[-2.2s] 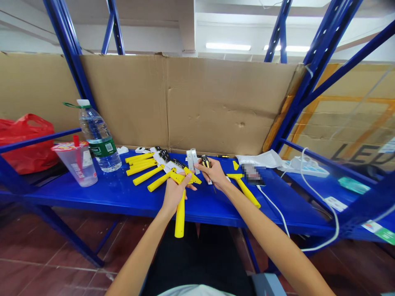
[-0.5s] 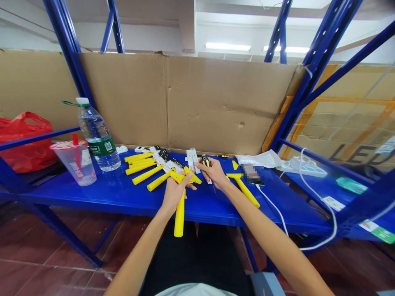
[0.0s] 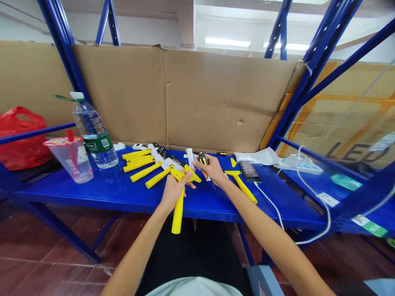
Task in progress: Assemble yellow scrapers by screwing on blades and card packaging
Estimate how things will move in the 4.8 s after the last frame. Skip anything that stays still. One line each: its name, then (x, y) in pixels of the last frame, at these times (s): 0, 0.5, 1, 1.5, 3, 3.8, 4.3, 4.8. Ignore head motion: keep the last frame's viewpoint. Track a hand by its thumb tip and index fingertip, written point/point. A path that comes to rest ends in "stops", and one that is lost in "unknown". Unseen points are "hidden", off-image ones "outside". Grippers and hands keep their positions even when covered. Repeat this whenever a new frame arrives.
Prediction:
black and yellow screwdriver: (203, 160) (212, 152) (219, 160) (216, 154) (205, 159) (219, 157) stops
metal scraper blade: (191, 157) (205, 152) hidden hidden hidden hidden hidden hidden
metal scraper blade: (189, 160) (199, 169) (199, 169) (199, 169) hidden (213, 163) stops
left hand: (196, 172)/(194, 171) (196, 172)/(195, 170) (198, 174)/(198, 174) (200, 176)/(199, 176) (193, 167)/(190, 174) (200, 177)/(193, 173) stops
right hand: (192, 162)/(196, 161) (206, 157)/(209, 158) (217, 165)/(219, 160) (210, 158)/(213, 155) (205, 162)/(202, 161) (221, 163)/(219, 157) (213, 165)/(217, 165) (213, 163)/(217, 162)

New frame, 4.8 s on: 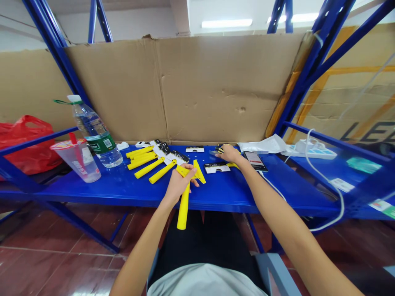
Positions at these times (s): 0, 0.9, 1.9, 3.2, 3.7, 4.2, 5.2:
black and yellow screwdriver: (220, 150) (202, 154) (200, 153) (200, 156) (199, 158) (199, 159) (205, 150)
yellow clamp plate: (199, 172) (191, 167) (187, 163) (184, 168) (188, 169) (188, 168) (204, 146)
metal scraper blade: hidden (190, 159) (189, 155) (185, 159) (186, 161) (182, 162) hidden
metal scraper blade: (214, 153) hidden (224, 155) stops
left hand: (201, 168)/(195, 169) (196, 163)/(190, 164) (197, 164)/(194, 168) (192, 164)/(189, 167) (189, 162)/(191, 164) (187, 160)/(191, 161) (184, 156)/(188, 164)
right hand: (216, 155)/(220, 153) (192, 163)/(196, 159) (189, 161)/(191, 154) (194, 164)/(190, 162) (189, 164)/(189, 163) (189, 165)/(189, 165) (193, 149)/(197, 150)

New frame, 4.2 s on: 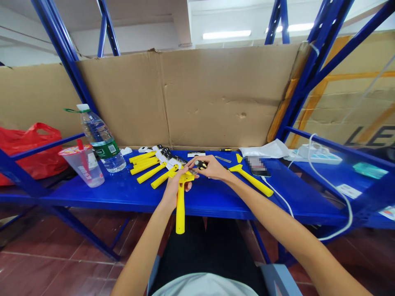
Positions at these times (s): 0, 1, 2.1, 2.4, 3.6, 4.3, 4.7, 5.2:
yellow scraper handle: (180, 207) (181, 205) (184, 191) (184, 191) (184, 192) stops
black and yellow screwdriver: (201, 164) (206, 156) (210, 151) (211, 152) (228, 156) (222, 155) (217, 161) (212, 153)
yellow clamp plate: (188, 174) (203, 154) (205, 156) (211, 163) (211, 163) (211, 163) (208, 167) (201, 163)
metal scraper blade: (184, 167) hidden (203, 149) (206, 150) (221, 157) (213, 158) (208, 162) (200, 151)
left hand: (189, 165)/(193, 166) (185, 161)/(189, 169) (187, 166)/(189, 170) (188, 165)/(186, 170) (191, 165)/(189, 171) (191, 165)/(189, 172) stops
right hand: (190, 171)/(190, 170) (195, 155)/(198, 156) (202, 152)/(207, 155) (207, 154)/(209, 157) (225, 161)/(228, 154) (218, 163)/(220, 162) (211, 170)/(216, 164) (201, 158)/(208, 158)

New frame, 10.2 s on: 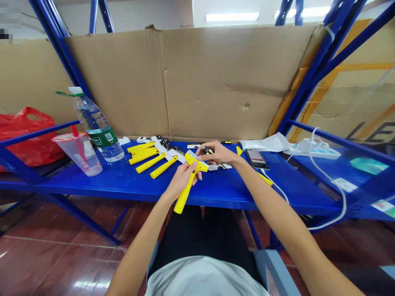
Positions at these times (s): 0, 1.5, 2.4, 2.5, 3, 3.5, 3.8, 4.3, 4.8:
yellow scraper handle: (186, 189) (187, 191) (181, 180) (180, 179) (178, 178) (179, 180) stops
black and yellow screwdriver: (207, 150) (208, 153) (208, 152) (207, 153) (192, 146) (192, 148) (199, 151) (208, 150) (206, 154)
yellow clamp plate: (196, 163) (197, 163) (174, 154) (172, 153) (171, 153) (174, 154) (175, 155) (176, 155) (180, 155)
left hand: (199, 160)/(199, 168) (203, 164)/(204, 164) (178, 150)/(179, 159) (175, 150)/(176, 159) (174, 151)/(174, 158) (179, 152)/(178, 160) (179, 151)/(179, 160) (181, 152)/(180, 159) (185, 153)/(184, 160)
right hand: (197, 160)/(198, 157) (200, 164)/(197, 159) (206, 155)/(204, 154) (206, 157)/(204, 156) (193, 153)/(189, 150) (192, 156)/(191, 155) (199, 159)/(198, 159) (206, 156)/(204, 155) (205, 160)/(204, 159)

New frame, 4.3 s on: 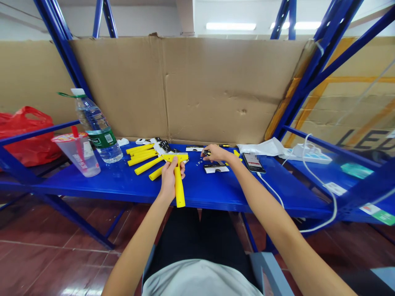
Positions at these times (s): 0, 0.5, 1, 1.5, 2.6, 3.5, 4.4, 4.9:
yellow scraper handle: (179, 183) (180, 182) (182, 184) (183, 182) (182, 182) (183, 181) (183, 182) (185, 188)
black and yellow screwdriver: (206, 153) (204, 156) (202, 147) (193, 158) (192, 165) (203, 156) (202, 151) (192, 158)
yellow clamp plate: (175, 157) (179, 157) (183, 159) (177, 159) (175, 160) (178, 158) (179, 159) (182, 162)
left hand: (180, 154)/(179, 161) (184, 156)/(183, 162) (188, 157)/(186, 164) (185, 160)/(183, 162) (183, 161)/(183, 161) (183, 159)/(181, 162) (185, 160)/(183, 163) (192, 163)/(190, 167)
right hand: (204, 159)/(202, 158) (203, 162)/(202, 162) (196, 148)/(197, 149) (186, 159)/(184, 161) (191, 166)/(183, 163) (204, 161)/(199, 160) (198, 153)/(198, 153) (184, 160)/(183, 161)

